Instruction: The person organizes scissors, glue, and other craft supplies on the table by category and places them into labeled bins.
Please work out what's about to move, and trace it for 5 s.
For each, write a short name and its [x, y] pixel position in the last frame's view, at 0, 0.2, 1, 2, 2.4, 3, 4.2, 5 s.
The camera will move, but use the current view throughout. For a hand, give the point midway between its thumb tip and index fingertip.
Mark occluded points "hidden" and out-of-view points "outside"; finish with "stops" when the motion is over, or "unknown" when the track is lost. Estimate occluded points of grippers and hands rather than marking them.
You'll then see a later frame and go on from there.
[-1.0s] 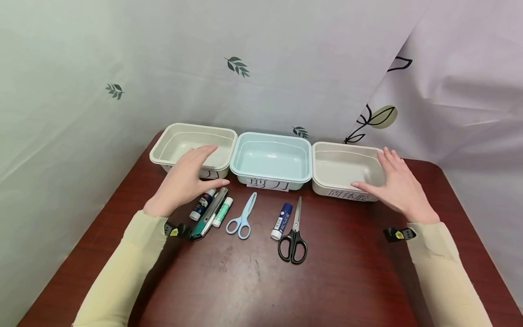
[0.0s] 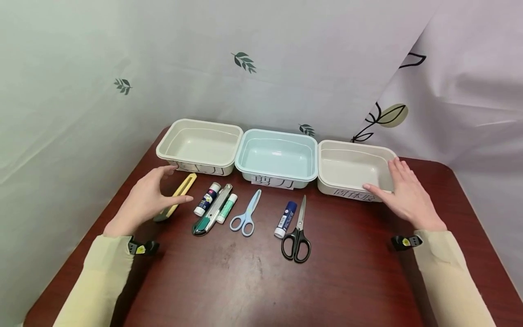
yellow utility knife: [178, 195] [178, 195] [181, 192] [183, 189] [190, 184] [189, 156] [203, 138] [204, 153]
left hand: [175, 183] [173, 188] [171, 196] [172, 195] [179, 191] [181, 161] [190, 140] [198, 133]

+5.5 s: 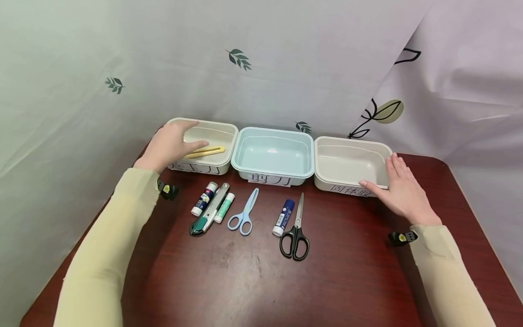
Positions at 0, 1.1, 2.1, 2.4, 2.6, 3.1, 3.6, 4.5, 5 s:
green and silver utility knife: [210, 209] [210, 209] [210, 209] [210, 209] [210, 209] [210, 209] [212, 208] [212, 202] [212, 192]
dark navy glue stick with white ends: [204, 199] [204, 199] [204, 199] [204, 199] [204, 199] [204, 199] [199, 191] [192, 190] [192, 190]
left hand: [197, 132] [206, 153] [215, 176] [216, 186] [213, 192] [213, 208] [206, 214] [202, 208] [200, 200]

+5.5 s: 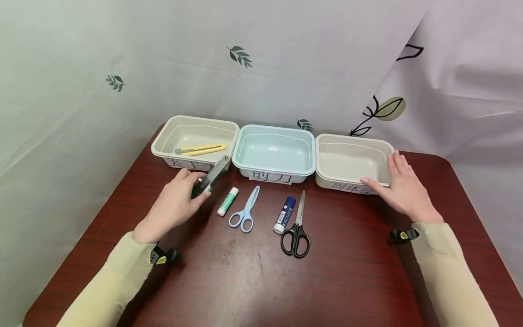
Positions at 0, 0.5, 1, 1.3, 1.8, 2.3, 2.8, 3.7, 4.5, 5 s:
green and silver utility knife: [209, 178] [199, 151] [196, 127] [197, 122] [203, 129] [202, 134] [203, 138] stops
left hand: [200, 185] [192, 158] [185, 133] [185, 127] [191, 132] [190, 137] [190, 132] [192, 134] [194, 148] [197, 164]

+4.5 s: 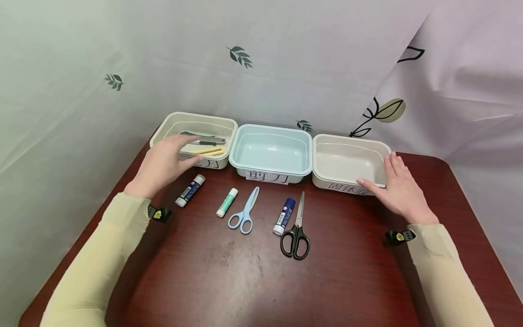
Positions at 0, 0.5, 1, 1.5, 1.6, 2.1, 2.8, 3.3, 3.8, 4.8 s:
light blue scissors: [245, 213] [245, 213] [245, 213] [245, 213] [245, 213] [245, 213] [253, 212] [256, 214] stops
left hand: [193, 148] [196, 165] [209, 183] [230, 195] [234, 199] [247, 216] [253, 222] [252, 221] [243, 226] [239, 227]

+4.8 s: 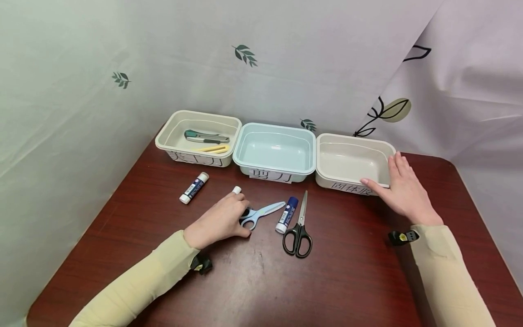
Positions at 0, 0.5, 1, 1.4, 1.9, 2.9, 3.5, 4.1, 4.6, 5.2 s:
light blue scissors: [259, 213] [258, 210] [258, 202] [259, 193] [260, 164] [269, 142] [269, 152] stops
left hand: [242, 225] [244, 218] [244, 210] [245, 200] [247, 169] [258, 146] [263, 148] [264, 140] [271, 138] [282, 158]

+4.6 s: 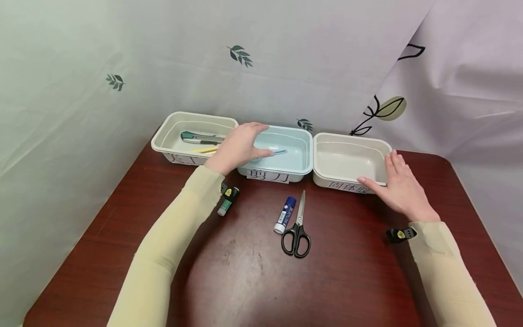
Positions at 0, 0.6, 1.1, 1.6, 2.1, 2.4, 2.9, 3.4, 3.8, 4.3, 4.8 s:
black-handled scissors: [298, 227] [298, 227] [298, 227] [298, 227] [298, 227] [298, 227] [304, 229] [320, 244] stops
left hand: [268, 139] [279, 158] [294, 191] [304, 227] [308, 255] [307, 257] [312, 260] [315, 259] [310, 250] [304, 250] [301, 253]

